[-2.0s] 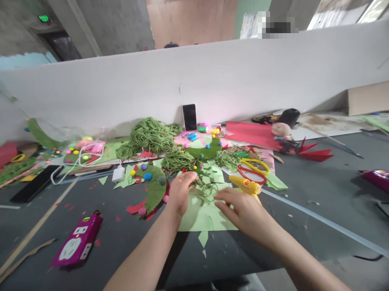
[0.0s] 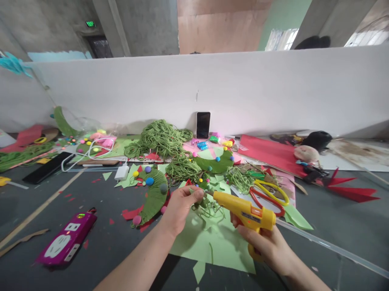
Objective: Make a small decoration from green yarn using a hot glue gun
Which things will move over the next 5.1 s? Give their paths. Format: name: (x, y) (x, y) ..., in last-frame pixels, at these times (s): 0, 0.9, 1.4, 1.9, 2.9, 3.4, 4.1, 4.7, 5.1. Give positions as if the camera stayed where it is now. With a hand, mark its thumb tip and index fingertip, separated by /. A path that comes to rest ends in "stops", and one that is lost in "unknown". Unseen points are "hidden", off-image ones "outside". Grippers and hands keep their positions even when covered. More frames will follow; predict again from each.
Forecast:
yellow hot glue gun: (250, 216) (251, 218) (252, 219) (252, 219) (270, 217) (265, 213) stops
small green yarn piece: (207, 203) (207, 203) (208, 203) (207, 203) (210, 208) (209, 209) (205, 207) (209, 215) (208, 218)
left hand: (205, 191)/(203, 195) (207, 192)/(204, 195) (206, 192)/(204, 195) (206, 192)/(204, 196) (203, 193)/(204, 198) (205, 193)/(204, 193) (205, 196)/(203, 202) (215, 212)/(210, 217) (218, 218)/(212, 222)
right hand: (240, 224)/(235, 223) (239, 226)/(235, 229) (239, 229)/(236, 233) (239, 230)/(235, 234) (255, 218)/(254, 221) (274, 244)/(281, 245) (210, 207)/(211, 209) (215, 208)/(215, 211) (215, 211)/(214, 213)

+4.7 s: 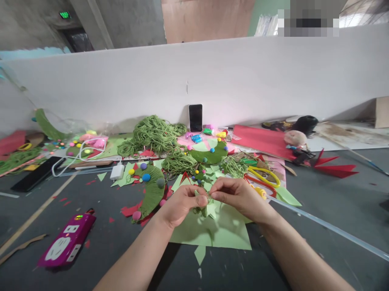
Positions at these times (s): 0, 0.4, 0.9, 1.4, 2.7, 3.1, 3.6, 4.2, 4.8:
small green yarn piece: (205, 202) (205, 205) (207, 206) (209, 205) (211, 198) (212, 199) (207, 191) (208, 193) (210, 195)
left hand: (210, 199)/(206, 204) (213, 204)/(209, 208) (219, 209)/(211, 210) (219, 204)/(212, 206) (210, 192)/(209, 194) (210, 194)/(210, 195) (204, 188)/(204, 189) (204, 188)/(205, 189) (210, 194)/(210, 194)
right hand: (211, 195)/(211, 198) (210, 198)/(210, 200) (212, 197)/(210, 203) (211, 193)/(216, 203) (215, 190)/(211, 194) (215, 191)/(212, 195) (213, 187)/(211, 186) (212, 187)/(210, 193) (214, 190)/(210, 196)

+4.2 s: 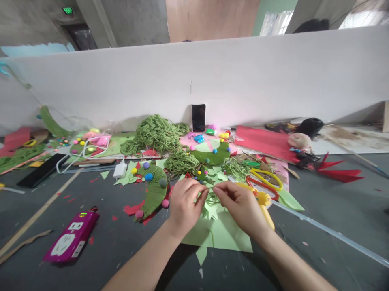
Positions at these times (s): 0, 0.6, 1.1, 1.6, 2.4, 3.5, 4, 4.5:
small green yarn piece: (210, 195) (213, 197) (210, 200) (210, 202) (210, 206) (208, 206) (208, 204) (203, 201)
left hand: (207, 190)/(208, 191) (213, 196)/(212, 196) (214, 191)/(210, 196) (212, 192)/(211, 196) (215, 196)/(211, 202) (210, 189)/(209, 193) (210, 190)/(209, 192) (205, 186)/(207, 192)
right hand: (215, 189)/(212, 195) (217, 192)/(213, 197) (216, 196)/(208, 191) (216, 198)/(211, 196) (214, 201)/(212, 195) (212, 192)/(204, 180) (212, 192)/(206, 179) (211, 197)/(208, 177)

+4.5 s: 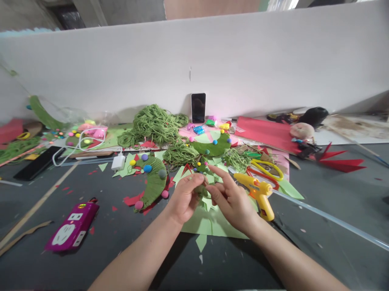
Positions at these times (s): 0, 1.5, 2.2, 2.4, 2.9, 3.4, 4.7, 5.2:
small green yarn piece: (203, 191) (197, 181) (201, 187) (202, 185) (199, 189) (197, 202) (198, 191) (202, 189)
left hand: (205, 176)/(207, 182) (182, 162)/(181, 164) (198, 169)/(196, 175) (198, 169)/(196, 174) (190, 172)/(187, 181) (175, 184)/(174, 198) (189, 169)/(190, 177) (202, 173)/(202, 179)
right hand: (211, 187)/(208, 168) (219, 172)/(221, 178) (212, 177)/(213, 183) (214, 174)/(216, 183) (219, 172)/(221, 189) (218, 177)/(221, 192) (214, 179)/(213, 182) (223, 177)/(221, 195)

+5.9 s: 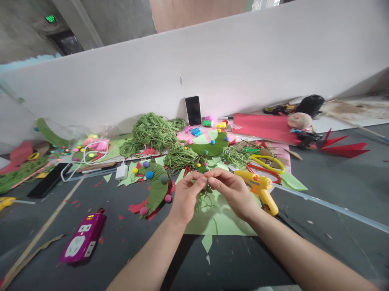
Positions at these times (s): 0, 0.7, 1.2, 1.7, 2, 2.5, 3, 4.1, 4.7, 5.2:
left hand: (207, 178)/(207, 184) (196, 169)/(204, 173) (201, 173)/(209, 177) (210, 178)/(211, 176) (208, 178)/(207, 180) (211, 180)/(209, 179) (207, 178)/(207, 182) (203, 174)/(204, 178) (214, 184)/(213, 178) (213, 183)/(207, 175)
right hand: (209, 180)/(206, 177) (212, 174)/(205, 171) (207, 179)/(206, 176) (209, 177)/(211, 177) (214, 170)/(208, 174) (211, 175)/(213, 179) (211, 178)/(208, 172) (212, 173)/(210, 178) (215, 171)/(216, 181) (214, 171)/(219, 182)

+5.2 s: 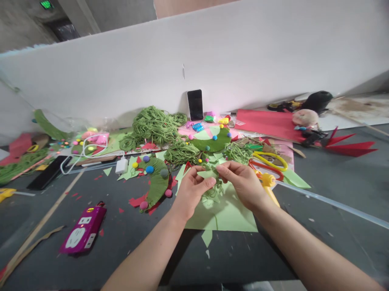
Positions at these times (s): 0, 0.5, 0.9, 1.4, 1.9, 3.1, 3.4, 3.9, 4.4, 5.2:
left hand: (215, 178)/(208, 171) (208, 174)/(199, 165) (219, 182)/(213, 171) (208, 171)/(203, 167) (209, 173)/(207, 174) (212, 178)/(209, 186) (214, 182)/(212, 187) (210, 179)/(209, 186) (212, 176)/(212, 181) (204, 171)/(205, 177)
right hand: (216, 166)/(221, 177) (216, 169)/(216, 171) (212, 173)/(212, 171) (213, 171)/(214, 171) (214, 171)/(215, 177) (211, 176)/(211, 179) (212, 177)/(212, 181) (214, 180)/(212, 179) (214, 176)/(219, 184) (216, 179)/(215, 184)

